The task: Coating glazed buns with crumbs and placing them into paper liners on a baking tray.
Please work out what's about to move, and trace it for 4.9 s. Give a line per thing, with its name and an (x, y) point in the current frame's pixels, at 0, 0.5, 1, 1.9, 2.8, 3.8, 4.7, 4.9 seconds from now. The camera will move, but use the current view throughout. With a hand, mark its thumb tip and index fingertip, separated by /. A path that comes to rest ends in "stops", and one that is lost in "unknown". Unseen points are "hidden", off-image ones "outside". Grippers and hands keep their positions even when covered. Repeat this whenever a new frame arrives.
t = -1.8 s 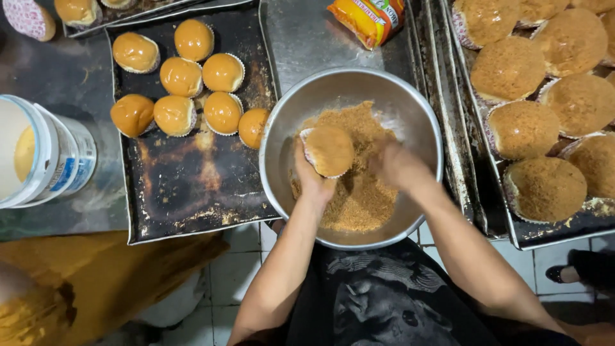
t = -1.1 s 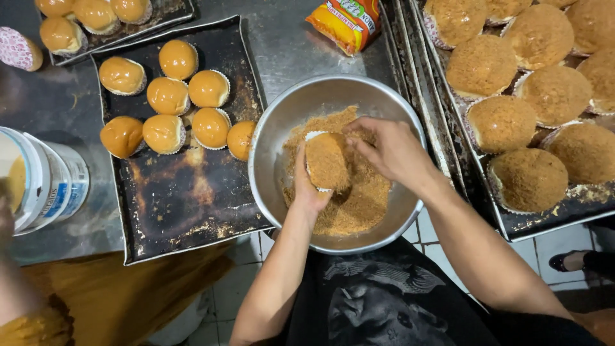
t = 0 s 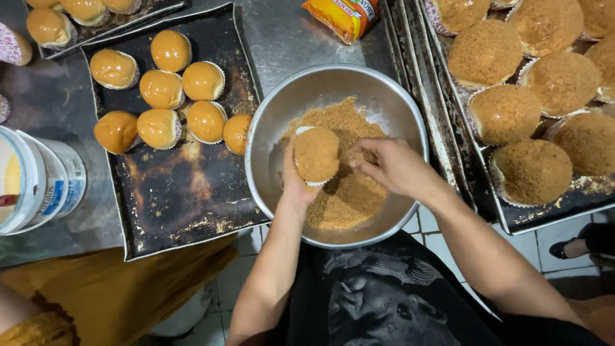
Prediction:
bun in paper liner: (316, 155) (321, 156) (312, 148) (335, 150) outside hidden hidden hidden
bun in paper liner: hidden hidden hidden (152, 193) (152, 193) (152, 193) (156, 188) (165, 187)
left hand: (292, 137)/(313, 134) (297, 141)/(322, 134) (283, 139)/(301, 133) (337, 142)/(319, 122) (337, 161)/(328, 145) (181, 181)/(157, 175) (176, 192)/(123, 204) (176, 201)/(139, 200)
right hand: (360, 171)/(356, 163) (333, 154)/(323, 148) (354, 216)/(346, 208) (349, 189)/(365, 126) (614, 150)/outside (479, 164)/(472, 126) (294, 207)/(290, 194) (331, 145)/(340, 117)

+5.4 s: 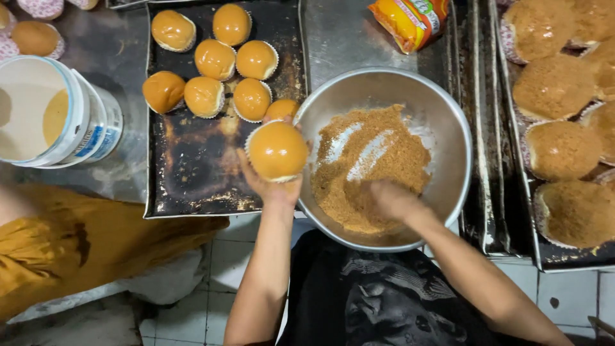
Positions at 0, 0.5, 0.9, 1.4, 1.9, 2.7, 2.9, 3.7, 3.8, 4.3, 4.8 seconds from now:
bun in paper liner: (278, 151) (371, 161) (356, 150) (359, 155) (374, 167) (365, 164) (377, 178) (354, 159) (358, 159) (351, 155) (358, 170)
left hand: (238, 149)/(264, 120) (351, 142)/(369, 142) (329, 140)/(346, 136) (338, 134)/(353, 133) (368, 139)/(381, 141) (360, 137)/(376, 144) (373, 149)/(384, 156) (341, 138)/(357, 137) (343, 141)/(360, 141) (334, 137)/(351, 139) (358, 143)/(368, 148)
right hand: (375, 216)/(376, 207) (395, 142)/(390, 129) (410, 149)/(407, 141) (405, 193)/(392, 180) (406, 150)/(400, 143) (407, 179)/(403, 168) (405, 154)/(396, 148) (399, 184)/(392, 181) (396, 171)/(389, 167) (402, 213)/(403, 213) (401, 169)/(392, 163)

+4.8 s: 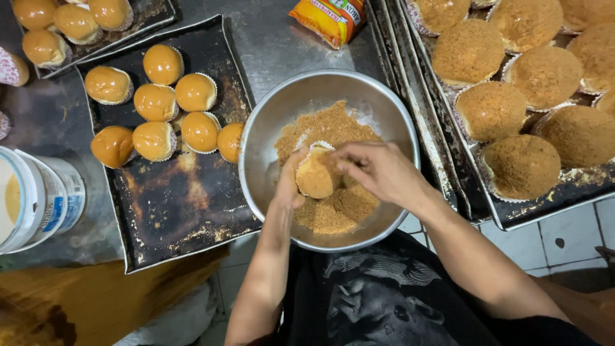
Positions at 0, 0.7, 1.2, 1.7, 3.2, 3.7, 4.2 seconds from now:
bun in paper liner: (317, 173) (296, 155) (275, 149) (318, 168) outside hidden hidden
left hand: (304, 149)/(317, 150) (281, 146)/(281, 134) (254, 137)/(253, 131) (316, 175)/(303, 157) (305, 168)/(300, 154) (178, 174)/(168, 167) (185, 158)/(148, 159)
right hand: (337, 169)/(329, 165) (353, 180)/(349, 157) (364, 177)/(356, 153) (344, 196)/(345, 123) outside unknown

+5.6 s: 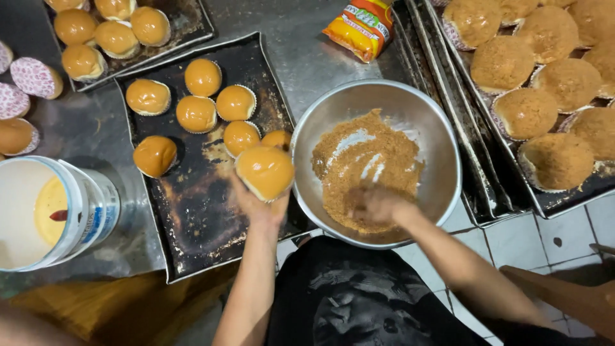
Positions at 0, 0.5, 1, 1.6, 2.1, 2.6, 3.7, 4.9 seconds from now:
bun in paper liner: (264, 172) (336, 157) (333, 154) (347, 157) (337, 162) (346, 162) (333, 156) (352, 161)
dark baking tray of crumb-coated buns: (548, 85) (548, 85) (548, 85) (548, 85) (548, 85) (548, 85) (548, 85) (606, 96)
left hand: (225, 172)/(249, 152) (312, 142)/(327, 140) (310, 148)/(331, 144) (327, 147)/(344, 148) (317, 148)/(339, 147) (330, 146)/(348, 148) (322, 139)/(325, 142) (332, 140)/(342, 144)
right hand: (342, 217)/(352, 196) (376, 171)/(367, 154) (374, 153)/(371, 146) (370, 173)/(361, 162) (386, 170)/(385, 162) (387, 182)/(381, 174) outside outside

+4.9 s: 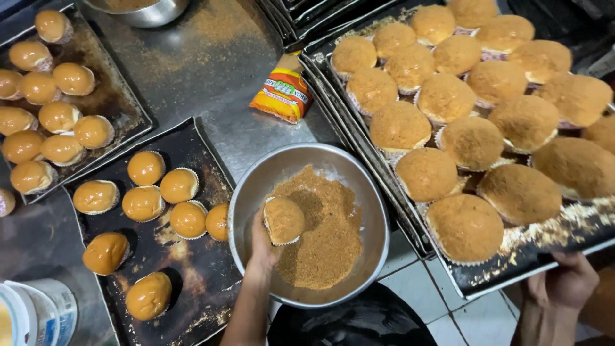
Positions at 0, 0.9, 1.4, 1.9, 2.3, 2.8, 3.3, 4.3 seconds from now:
bun in paper liner: (283, 221) (261, 248) (279, 225) (296, 184) (360, 139) (342, 54) hidden hidden
bun in paper liner: (149, 295) (149, 295) (149, 295) (149, 295) (149, 295) (149, 295) (149, 295) (224, 239)
dark baking tray of crumb-coated buns: (480, 125) outside hidden hidden hidden hidden hidden hidden
left hand: (258, 207)/(274, 205) (234, 245)/(251, 231) (252, 216)/(271, 208) (269, 182)/(294, 167) (321, 155)/(337, 142) (264, 245)/(259, 234) (186, 283)/(129, 318) (186, 251)/(207, 222)
right hand: (557, 251)/(571, 217) outside unknown

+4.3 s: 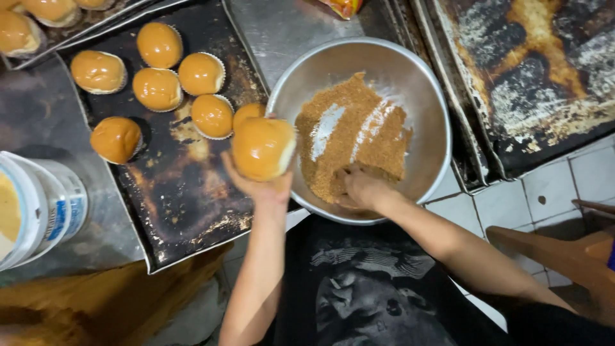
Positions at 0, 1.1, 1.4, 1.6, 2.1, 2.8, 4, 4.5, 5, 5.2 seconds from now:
bun in paper liner: (263, 148) (318, 122) (324, 119) (328, 125) (330, 136) (321, 136) (393, 114) outside hidden hidden
left hand: (225, 153)/(247, 124) (287, 117)/(300, 115) (302, 116)/(305, 118) (306, 116)/(308, 115) (307, 121)/(328, 122) (297, 125)/(317, 125) (364, 98)/(377, 101) (299, 136)/(286, 127) (209, 165)/(174, 172) (208, 131)/(149, 144)
right hand: (338, 203)/(342, 176) (357, 189)/(353, 183) (342, 134)/(336, 124) (368, 118)/(364, 92) (376, 163)/(366, 157) (361, 208)/(366, 198) (417, 140)/(409, 60) outside outside (362, 121)/(352, 95)

